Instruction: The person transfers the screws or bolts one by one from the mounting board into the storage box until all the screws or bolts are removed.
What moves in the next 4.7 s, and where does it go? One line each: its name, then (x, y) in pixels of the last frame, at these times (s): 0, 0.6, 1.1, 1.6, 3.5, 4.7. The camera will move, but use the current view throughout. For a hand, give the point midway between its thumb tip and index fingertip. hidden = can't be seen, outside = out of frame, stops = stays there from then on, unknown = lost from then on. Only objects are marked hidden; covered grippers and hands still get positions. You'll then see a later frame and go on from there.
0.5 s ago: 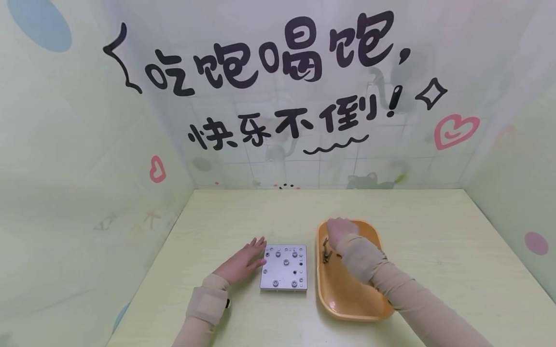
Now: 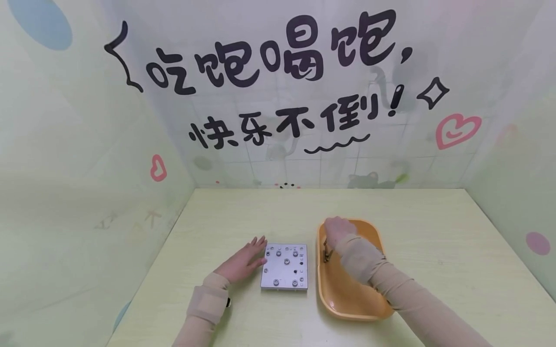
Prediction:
right hand: (325, 236) (301, 232) (283, 245) (277, 255) unknown

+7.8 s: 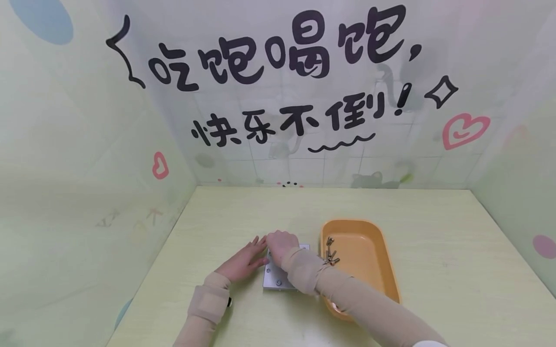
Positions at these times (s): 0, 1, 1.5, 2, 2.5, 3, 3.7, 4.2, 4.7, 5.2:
dark-headed metal screw: hidden hidden hidden hidden (318, 230) (338, 234) (343, 257) hidden hidden hidden

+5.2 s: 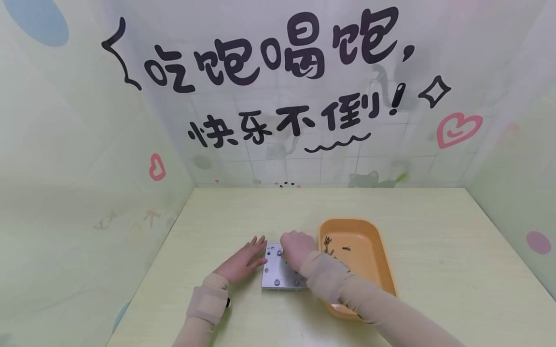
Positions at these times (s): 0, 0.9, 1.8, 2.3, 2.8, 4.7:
right hand: (277, 254) (260, 265) (259, 270) unknown

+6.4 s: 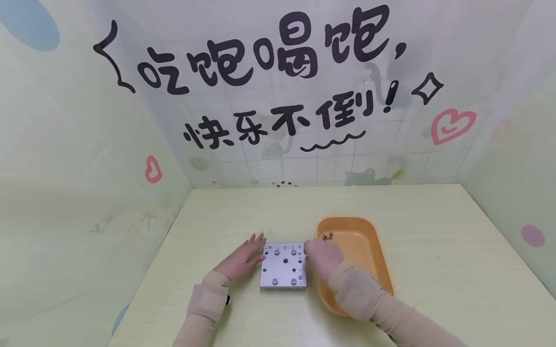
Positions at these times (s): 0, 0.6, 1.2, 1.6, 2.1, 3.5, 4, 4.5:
small silver screw: (301, 278) hidden hidden hidden hidden hidden (293, 251) hidden
right hand: (300, 258) (293, 274) (293, 277) (294, 279) (295, 274) (293, 276) (297, 265) unknown

